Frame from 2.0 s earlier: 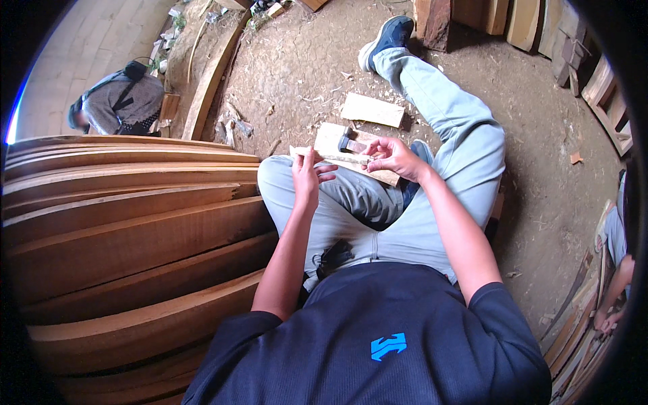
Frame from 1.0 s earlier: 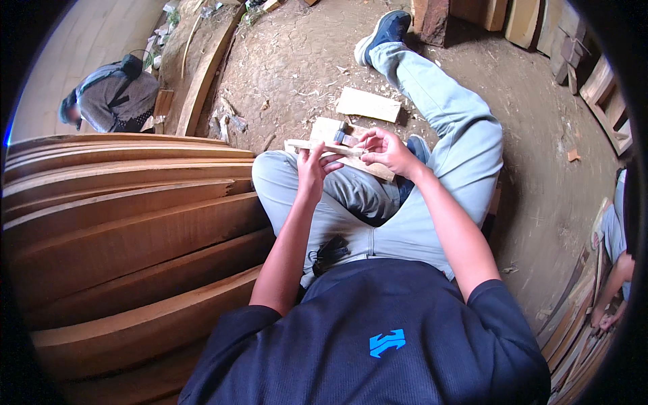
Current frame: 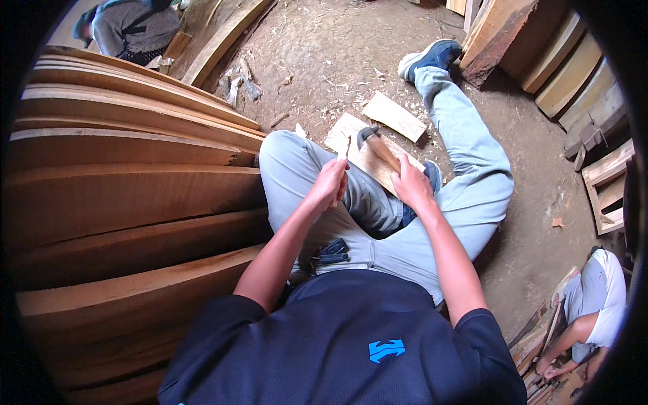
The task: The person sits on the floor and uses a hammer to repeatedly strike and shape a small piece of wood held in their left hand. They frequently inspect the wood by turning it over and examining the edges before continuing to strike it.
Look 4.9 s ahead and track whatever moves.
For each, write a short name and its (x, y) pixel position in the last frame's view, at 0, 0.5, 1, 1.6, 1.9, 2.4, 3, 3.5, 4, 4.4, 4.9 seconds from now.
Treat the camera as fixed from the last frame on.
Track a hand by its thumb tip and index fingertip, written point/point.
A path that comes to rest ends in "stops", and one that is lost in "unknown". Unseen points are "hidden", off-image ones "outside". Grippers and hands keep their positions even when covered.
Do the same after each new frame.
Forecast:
small wooden stick with a nail: (341, 170) (373, 174) (376, 176) (378, 177) (373, 174) (356, 166) (376, 177) (381, 180) (394, 171) (393, 174) (381, 176)
claw hammer with wooden handle: (385, 154) (408, 151) (388, 156) (390, 160) (397, 141) (392, 157) stops
left hand: (345, 158)/(348, 169) (368, 163)/(375, 178) (373, 167)/(378, 182) (373, 170)/(378, 185) (372, 172)/(376, 181) (353, 156)/(357, 175) (373, 167)/(368, 197) (379, 161)/(376, 200) (389, 174)/(381, 192) (392, 182)/(381, 195) (381, 176)/(377, 190)
right hand: (395, 170)/(402, 159) (415, 171)/(418, 169) (398, 174)/(408, 171) (397, 180)/(406, 177) (403, 166)/(413, 162) (399, 175)/(403, 158) (392, 155)/(390, 134) (403, 153)/(401, 137) (417, 164)/(413, 147) (418, 159)/(417, 156) (410, 162)/(405, 149)

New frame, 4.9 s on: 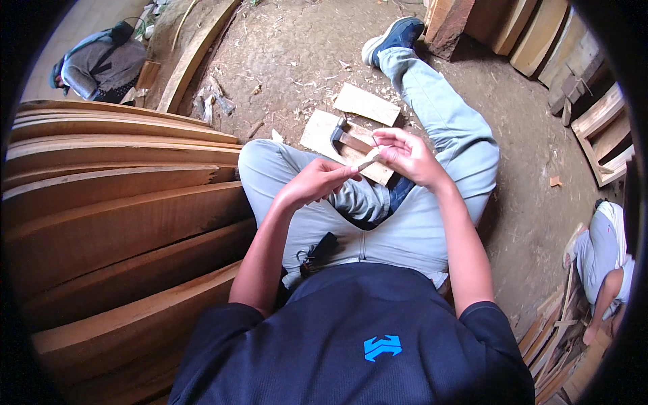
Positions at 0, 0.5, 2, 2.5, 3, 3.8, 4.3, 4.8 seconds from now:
small wooden stick with a nail: (356, 167) (350, 152) (359, 104) (340, 82) (288, 79) (247, 34) (236, 35) outside
left hand: (356, 167)/(357, 182) (321, 156)/(322, 155) (276, 130)/(280, 136) (335, 84)/(340, 74) (280, 82)/(284, 64) (222, 38)/(238, 32) (210, 32)/(227, 30) outside
right hand: (383, 147)/(376, 136) (386, 155)/(385, 143) (399, 137)/(405, 125) (393, 113)/(397, 82) (392, 131)/(386, 23) (326, 34)/(319, 14) (340, 20)/outside outside/(328, 2)

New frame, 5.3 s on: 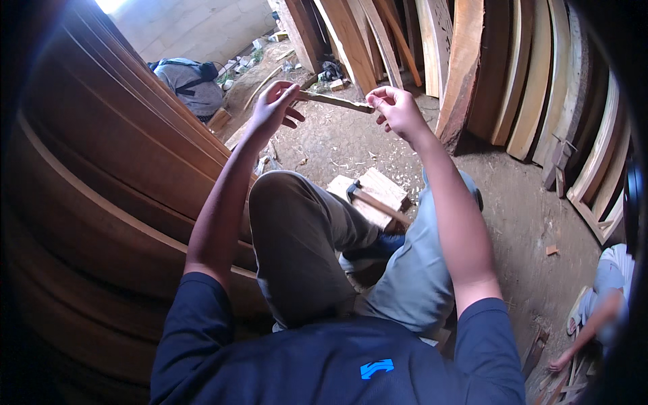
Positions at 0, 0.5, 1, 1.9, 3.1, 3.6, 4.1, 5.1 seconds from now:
small wooden stick with a nail: (329, 100) (341, 101) (358, 106) (375, 126) (371, 164) (368, 159) (368, 155) (315, 186)
claw hammer with wooden handle: (378, 205) (378, 205) (378, 205) (378, 205) (378, 205) (378, 205) (378, 205) (388, 191)
left hand: (296, 85)/(299, 88) (314, 101)/(313, 98) (356, 118)/(356, 106) (378, 131)/(366, 133) (377, 166)/(363, 172) (373, 165)/(364, 164) (373, 162)/(365, 161) (316, 187)/(316, 195)
right hand: (368, 97)/(369, 99) (377, 92)/(379, 94) (386, 91)/(387, 93) (391, 125)/(390, 115) (382, 148)/(388, 151) (381, 147)/(384, 146) (384, 145)/(386, 143) (411, 206)/(412, 201)

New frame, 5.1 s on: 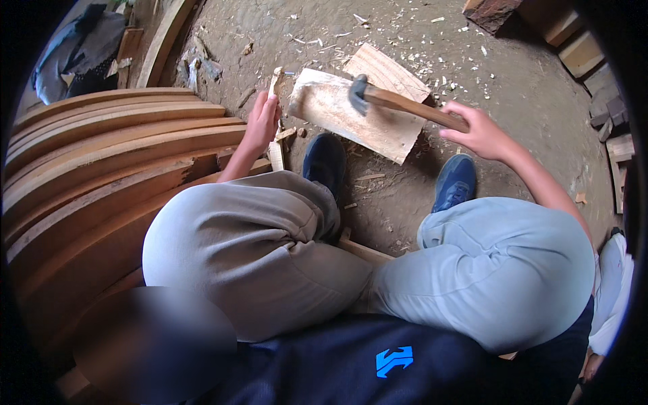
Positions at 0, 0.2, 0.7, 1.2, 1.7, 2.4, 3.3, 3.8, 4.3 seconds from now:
small wooden stick with a nail: (272, 94) (278, 109) (293, 106) (296, 100) stops
claw hammer with wooden handle: (407, 105) (416, 99) (355, 70) (335, 71) (336, 77) (331, 78) (334, 91) (335, 74) (335, 93)
left hand: (275, 96)/(279, 107) (282, 113)/(285, 119) (293, 109)/(293, 107) (296, 103)/(304, 105) (295, 103)/(303, 104) stops
right hand: (446, 134)/(446, 119) (457, 134)/(456, 123) (391, 87)/(397, 89) (372, 89)/(382, 83) (366, 92)/(374, 84) (365, 92)/(371, 84) (364, 101)/(372, 93) (366, 92)/(376, 85) (369, 105)/(377, 96)

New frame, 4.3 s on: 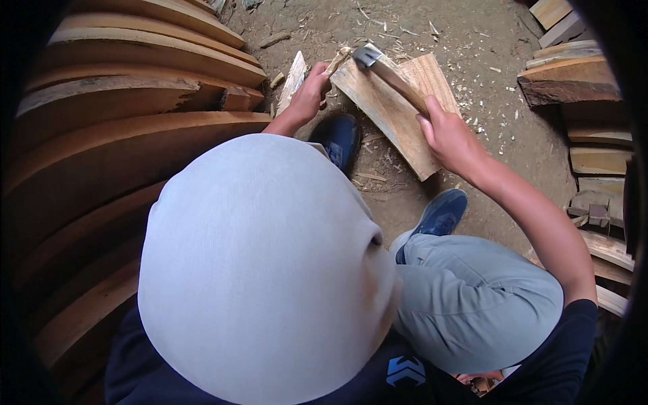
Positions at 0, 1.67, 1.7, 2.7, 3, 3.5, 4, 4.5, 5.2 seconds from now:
claw hammer with wooden handle: (403, 89) (430, 69) (429, 71) (419, 72) (411, 72) (404, 82) (414, 75) (415, 66) (420, 64)
left hand: (323, 74)/(334, 74) (317, 70)/(318, 76) (317, 70)/(319, 76) (324, 70)/(322, 70) (323, 71)/(323, 70) (322, 70)/(322, 69) (325, 70)/(325, 71) stops
right hand: (420, 115)/(430, 110) (436, 94)/(442, 96) (436, 96)/(441, 96) (420, 104)/(430, 100) (420, 109)/(430, 105) (420, 105)/(428, 101) (421, 101)/(430, 99) (422, 98)/(431, 97) (423, 93)/(426, 92)

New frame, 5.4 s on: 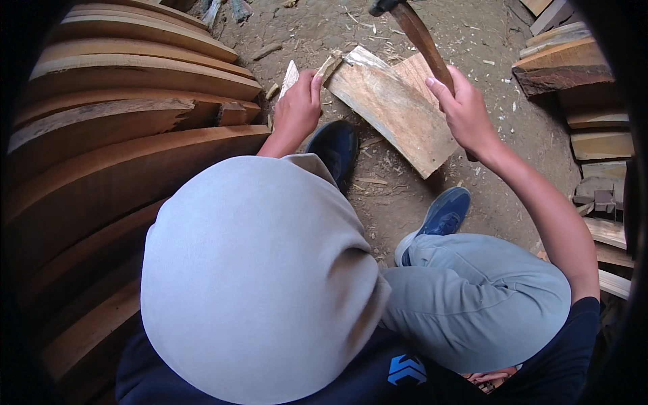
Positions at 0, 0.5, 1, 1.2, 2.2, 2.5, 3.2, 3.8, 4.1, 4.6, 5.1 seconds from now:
small wooden stick with a nail: (322, 74) (324, 74) (332, 75) (343, 78) (374, 108) (375, 115) (376, 116) (377, 114) (379, 116) (379, 118) (370, 105)
claw hammer with wooden handle: (428, 53) (429, 75) (415, 104) (414, 106) (421, 112) stops
left hand: (319, 78)/(314, 78) (318, 76)/(327, 87) (325, 72)/(338, 92) (335, 74)/(345, 95) (368, 105)/(368, 123) (370, 107)/(369, 131) (373, 108)/(377, 128) (381, 117)/(386, 125) (379, 113)/(385, 130) (377, 115)/(385, 137) (371, 107)/(373, 118)
right hand: (430, 81)/(433, 82) (430, 97)/(433, 101) (433, 124)/(443, 110) (431, 120)/(439, 102) (412, 96)/(415, 89) (415, 100)/(416, 88) (415, 97)/(416, 89) (413, 94)/(414, 88) (412, 93)/(411, 82) (410, 94)/(409, 86) (413, 89)/(417, 80)

